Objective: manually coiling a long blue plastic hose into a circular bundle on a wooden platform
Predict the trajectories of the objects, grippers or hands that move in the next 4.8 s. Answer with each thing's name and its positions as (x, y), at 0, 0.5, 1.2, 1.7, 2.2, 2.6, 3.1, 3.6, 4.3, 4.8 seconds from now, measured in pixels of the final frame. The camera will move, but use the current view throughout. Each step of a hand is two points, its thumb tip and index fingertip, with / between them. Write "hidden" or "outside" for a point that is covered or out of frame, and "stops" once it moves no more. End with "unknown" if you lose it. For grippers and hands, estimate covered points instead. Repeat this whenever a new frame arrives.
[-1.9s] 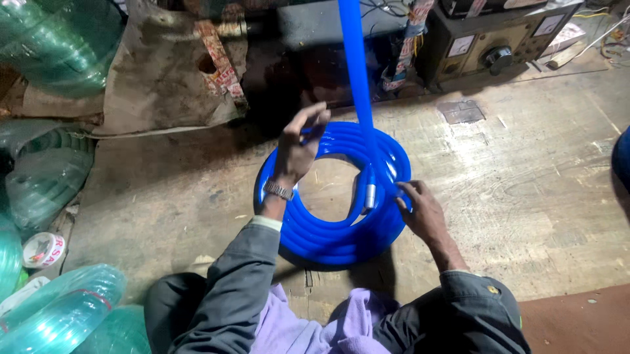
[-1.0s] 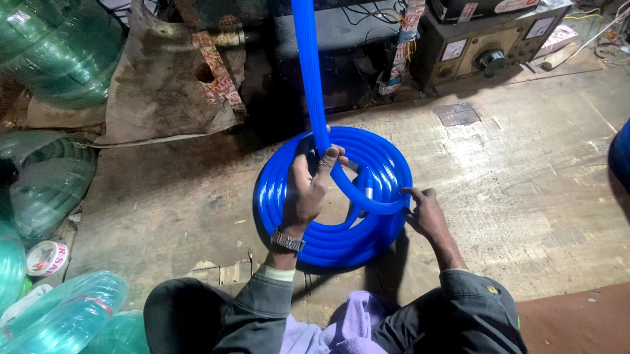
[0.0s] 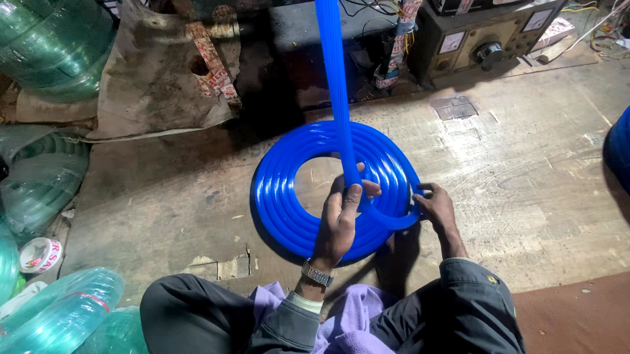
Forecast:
long blue plastic hose: (340, 143) (339, 141) (333, 142) (331, 139) (326, 139) (320, 140) (320, 140) (319, 142) (321, 144) (327, 145)
left hand: (354, 186)/(362, 167) (356, 197)/(367, 180) (341, 200)/(358, 195) (330, 205)/(343, 196) (313, 197)/(320, 192) (287, 179)/(281, 171) (277, 201)/(271, 191) (257, 203)/(264, 203) (265, 203)/(268, 214) (273, 209)/(269, 219)
right hand: (409, 195)/(416, 186) (409, 203)/(413, 189) (411, 202)/(420, 190) (406, 206)/(416, 193) (387, 224)/(396, 214) (379, 245)/(378, 239) (379, 256)/(370, 239) (380, 253)/(370, 238) (377, 254)/(367, 242) (370, 263)/(366, 247)

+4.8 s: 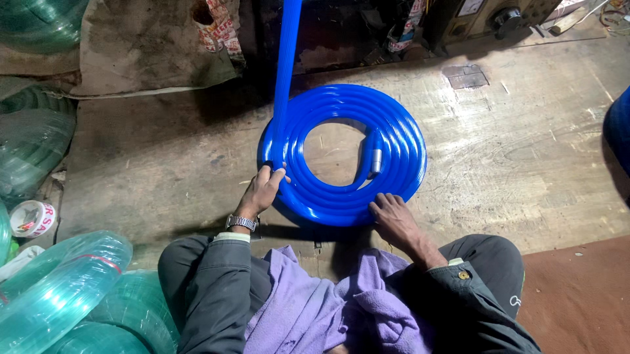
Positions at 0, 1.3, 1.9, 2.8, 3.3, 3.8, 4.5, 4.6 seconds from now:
long blue plastic hose: (342, 105) (340, 104) (331, 103) stops
left hand: (289, 169)/(282, 180) (278, 153)/(261, 137) (266, 138)/(253, 131) (265, 138)/(257, 135) (267, 142)/(259, 138) (267, 141)/(260, 136) (266, 143)/(258, 129) (265, 137)/(261, 123)
right hand: (377, 227)/(374, 211) (357, 234)/(354, 221) (314, 223)/(307, 207) (312, 219)/(306, 210) (311, 220)/(304, 208) (312, 219)/(304, 205) (313, 219)/(305, 196) (316, 184)/(313, 164)

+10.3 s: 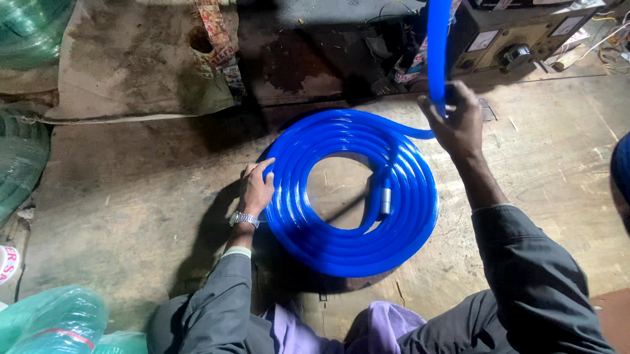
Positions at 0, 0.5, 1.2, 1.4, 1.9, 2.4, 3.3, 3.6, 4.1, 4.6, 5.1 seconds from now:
long blue plastic hose: (348, 136) (352, 138) (368, 148) (386, 159) (382, 155) (381, 153) (366, 147) (369, 147) (365, 145) (360, 142) (358, 140)
left hand: (270, 175)/(274, 159) (269, 174)/(269, 159) (407, 89)/(400, 57) (467, 77)/(445, 48) (428, 116)/(434, 100) (394, 133)/(409, 117) (414, 204)/(409, 228) (404, 206)/(399, 237) (392, 211)/(391, 235) (382, 214)/(385, 232) (369, 215)/(379, 234)
right hand: (423, 99)/(435, 89) (431, 103)/(440, 95) (406, 163)/(413, 148) (403, 176)/(410, 155) (422, 201)/(425, 185) (419, 203)/(431, 185) (436, 181)/(437, 178) (440, 181)/(440, 177) (431, 184)/(442, 180) (427, 192)/(439, 181) (429, 192)/(441, 178)

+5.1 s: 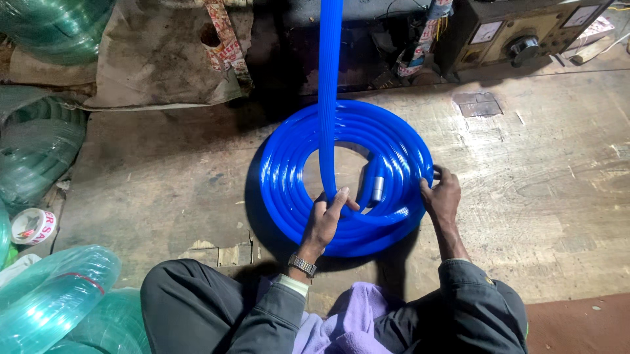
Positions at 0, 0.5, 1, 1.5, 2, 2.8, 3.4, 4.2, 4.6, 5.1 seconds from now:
long blue plastic hose: (345, 124) (343, 123) (343, 125) (341, 126) (338, 125) (331, 126) (335, 126) (339, 126) stops
left hand: (342, 188)/(353, 207) (341, 190)/(353, 208) (340, 197)/(353, 212) (324, 166)/(327, 174) (275, 137)/(288, 137) (274, 165)/(274, 169) (280, 165)/(280, 174) (282, 168)/(279, 171) (280, 159)/(267, 157) (280, 169)/(273, 158)
right hand: (420, 180)/(433, 166) (417, 185)/(429, 172) (363, 233)/(356, 205) (359, 242)/(351, 225) (363, 249)/(354, 229) (359, 251)/(359, 234) (358, 251)/(360, 239) (349, 254)/(350, 238) (332, 249)/(333, 236) (332, 249)/(332, 238)

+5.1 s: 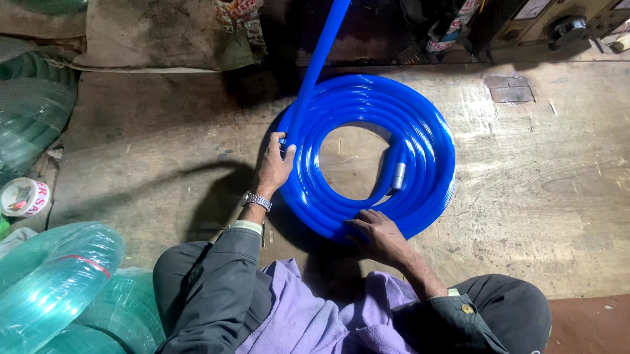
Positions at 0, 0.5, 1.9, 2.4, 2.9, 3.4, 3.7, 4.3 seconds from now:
right hand: (346, 236)/(346, 224) (344, 234)/(342, 218) (343, 232)/(344, 219) (337, 233)/(331, 221) (371, 124)/(373, 109) outside (412, 22)/(420, 19) (450, 56)/(457, 47)

